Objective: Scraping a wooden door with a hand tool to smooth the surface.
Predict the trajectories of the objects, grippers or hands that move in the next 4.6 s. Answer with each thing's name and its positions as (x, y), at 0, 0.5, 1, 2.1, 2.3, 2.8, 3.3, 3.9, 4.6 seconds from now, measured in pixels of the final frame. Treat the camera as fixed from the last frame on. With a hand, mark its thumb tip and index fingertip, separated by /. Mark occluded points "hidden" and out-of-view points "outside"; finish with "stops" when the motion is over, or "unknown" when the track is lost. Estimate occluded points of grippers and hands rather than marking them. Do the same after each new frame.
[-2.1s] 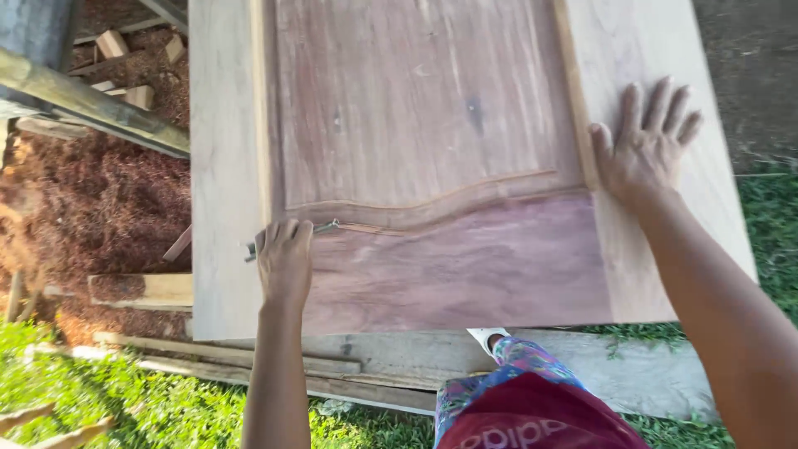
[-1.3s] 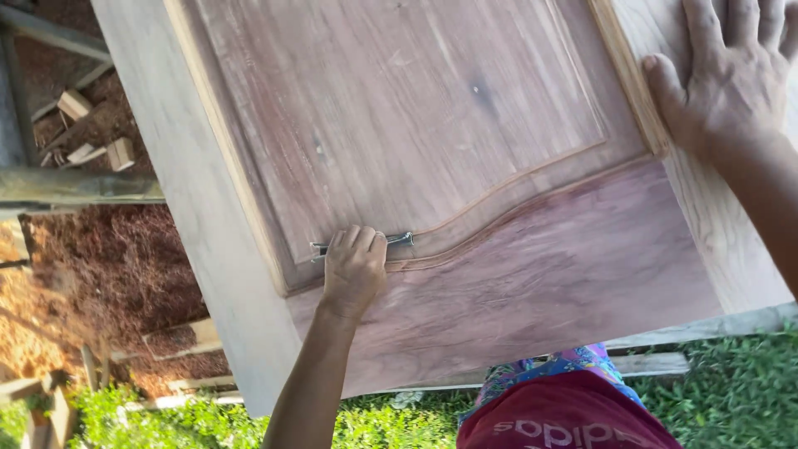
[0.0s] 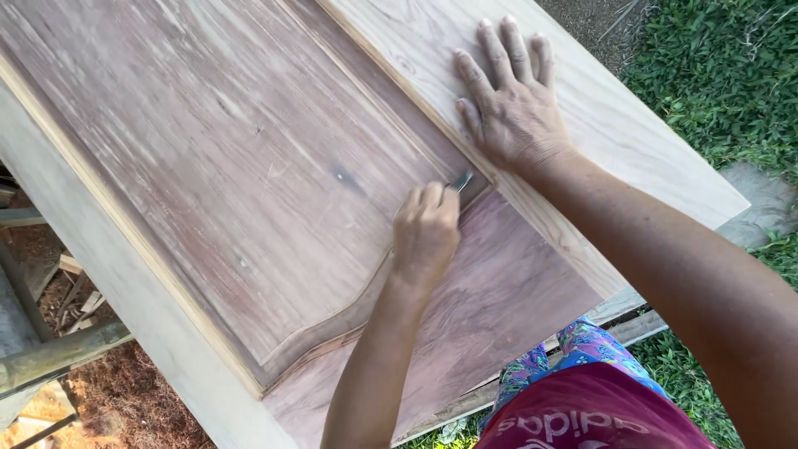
folded dark sandpaper: (439, 206) (421, 234) (376, 288) (441, 230) (413, 258) (454, 217) (442, 209) (453, 217) (438, 208)
left hand: (441, 202)/(445, 207) (421, 223)/(429, 238) (384, 276)/(383, 279) (443, 218)/(453, 226) (417, 244)/(425, 252) (461, 206)/(472, 209) (463, 199)/(465, 192) (472, 201)/(470, 194) (457, 195)/(464, 200)

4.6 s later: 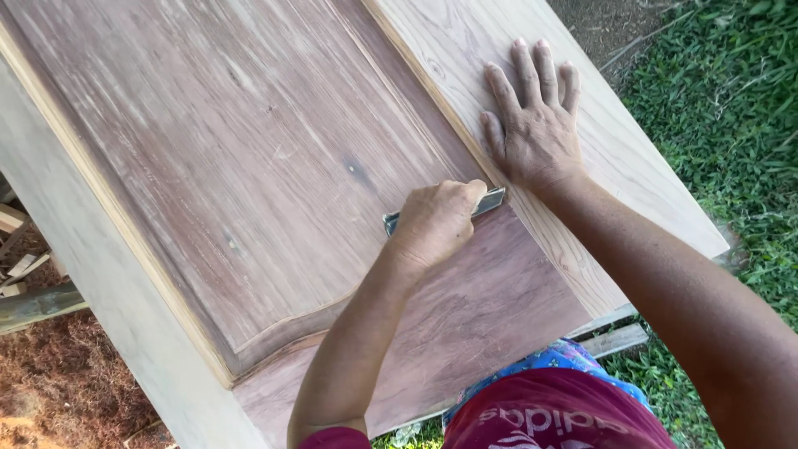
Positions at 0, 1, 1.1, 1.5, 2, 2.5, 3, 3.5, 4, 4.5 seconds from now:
folded dark sandpaper: (445, 212) (438, 221) (433, 223) (452, 198) (452, 212) (458, 206) (456, 210) (306, 330) (304, 325) (320, 324)
left hand: (467, 202)/(472, 208) (461, 210)/(467, 216) (456, 218)/(460, 225) (478, 182)/(473, 170) (470, 206)/(479, 204) (483, 196)/(489, 201) (477, 195)/(485, 197) (324, 311)/(333, 316) (334, 313)/(336, 323) (347, 313)/(354, 310)
right hand: (487, 113)/(496, 68) (492, 108)/(500, 60) (492, 108)/(500, 60) (495, 108)/(502, 62) (495, 103)/(500, 59) (494, 104)/(500, 58) (499, 101)/(499, 55) (488, 104)/(498, 48) (472, 159)/(492, 102) (482, 160)/(493, 112)

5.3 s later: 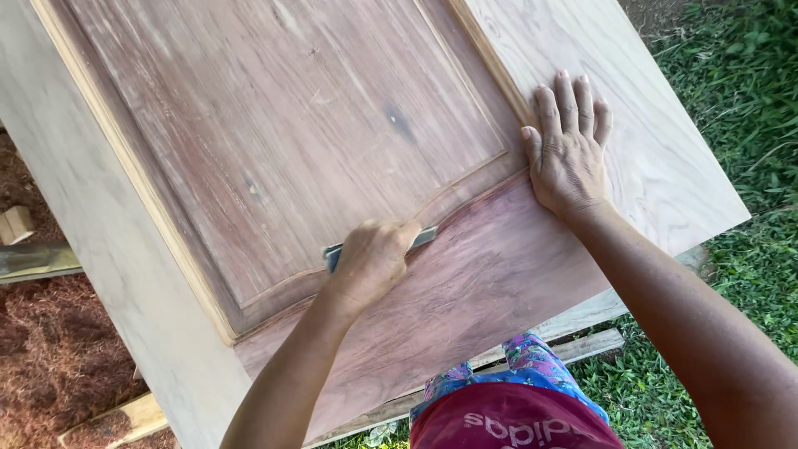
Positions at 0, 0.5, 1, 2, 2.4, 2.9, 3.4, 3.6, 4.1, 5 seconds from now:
folded dark sandpaper: (380, 247) (439, 204) (489, 170) (490, 175) (490, 172) (445, 192) (421, 210) (368, 256) (492, 167) (504, 151)
left hand: (407, 240)/(409, 242) (461, 199)/(480, 189) (515, 167)/(516, 173) (529, 168)/(526, 168) (519, 164)/(522, 165) (468, 187)/(489, 174) (442, 212)/(455, 206) (389, 245)/(404, 246) (523, 161)/(525, 165) (515, 149)/(502, 121)
right hand: (529, 128)/(543, 88) (613, 107)/(629, 75) (637, 112)/(675, 81) (636, 110)/(675, 80) (630, 108)/(669, 78) (628, 107)/(664, 78) (631, 106)/(667, 77) (632, 106)/(667, 78) (635, 103)/(668, 75) (631, 106)/(661, 82)

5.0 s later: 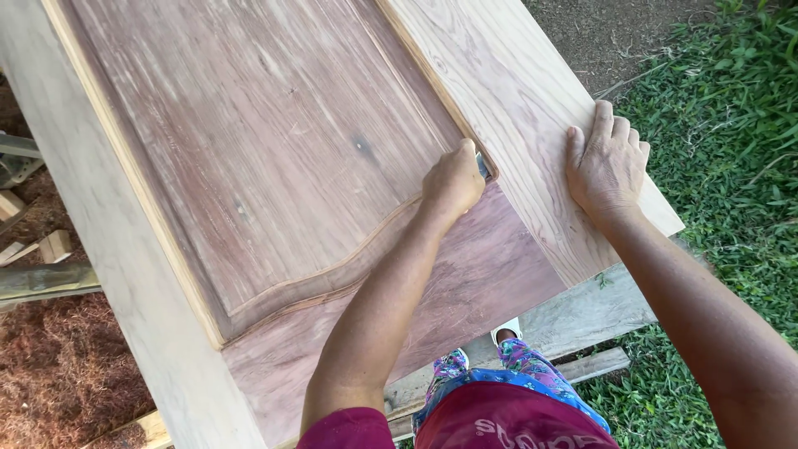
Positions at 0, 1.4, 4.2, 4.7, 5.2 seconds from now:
folded dark sandpaper: (464, 172) (452, 184) (189, 358) (248, 325) (254, 317)
left hand: (472, 170)/(462, 145) (473, 175)/(480, 146) (211, 351)/(219, 339) (272, 308)/(278, 311) (287, 306)/(288, 307)

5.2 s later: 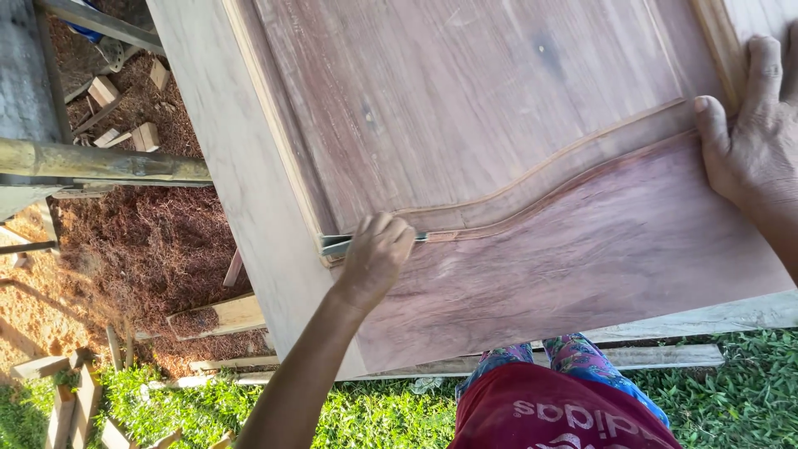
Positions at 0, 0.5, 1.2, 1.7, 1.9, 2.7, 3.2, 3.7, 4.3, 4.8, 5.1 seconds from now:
folded dark sandpaper: (373, 243) (377, 245) (422, 231) (506, 203) (530, 190) (336, 300) (281, 267) (286, 261) (303, 265) (335, 250) (374, 244)
left hand: (408, 238)/(410, 240) (412, 239)/(410, 239) (453, 234)/(459, 225) (542, 192)/(543, 193) (558, 183)/(560, 183) (340, 303)/(334, 304) (306, 264)/(311, 255) (316, 260)/(317, 268) (336, 256)/(337, 266) (371, 239)/(370, 251) (410, 230)/(402, 243)

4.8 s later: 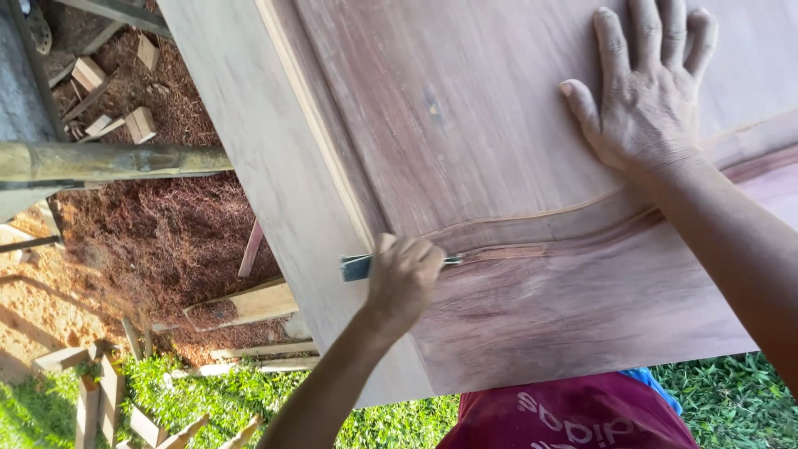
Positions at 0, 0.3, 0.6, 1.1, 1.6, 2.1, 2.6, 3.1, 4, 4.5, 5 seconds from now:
folded dark sandpaper: (398, 264) (438, 253) (366, 278) (363, 281) (364, 293) (478, 238) (492, 238) (339, 280) (349, 290) (354, 295) (396, 279)
left hand: (439, 250)/(438, 263) (482, 236)/(471, 250) (396, 269)/(400, 272) (392, 273)/(399, 276) (398, 281)/(401, 273) (524, 236)/(517, 249) (541, 234)/(531, 247) (384, 270)/(393, 258) (388, 276)/(389, 283) (383, 280)/(386, 284) (422, 267)/(425, 262)
right hand: (565, 82)/(614, 20) (565, 84)/(604, 14) (564, 83)/(607, 11) (568, 85)/(610, 14) (570, 83)/(612, 11) (568, 80)/(610, 2) (568, 83)/(612, 7) (569, 83)/(610, 8) (576, 83)/(613, 8) (578, 87)/(613, 14) (577, 86)/(608, 16)

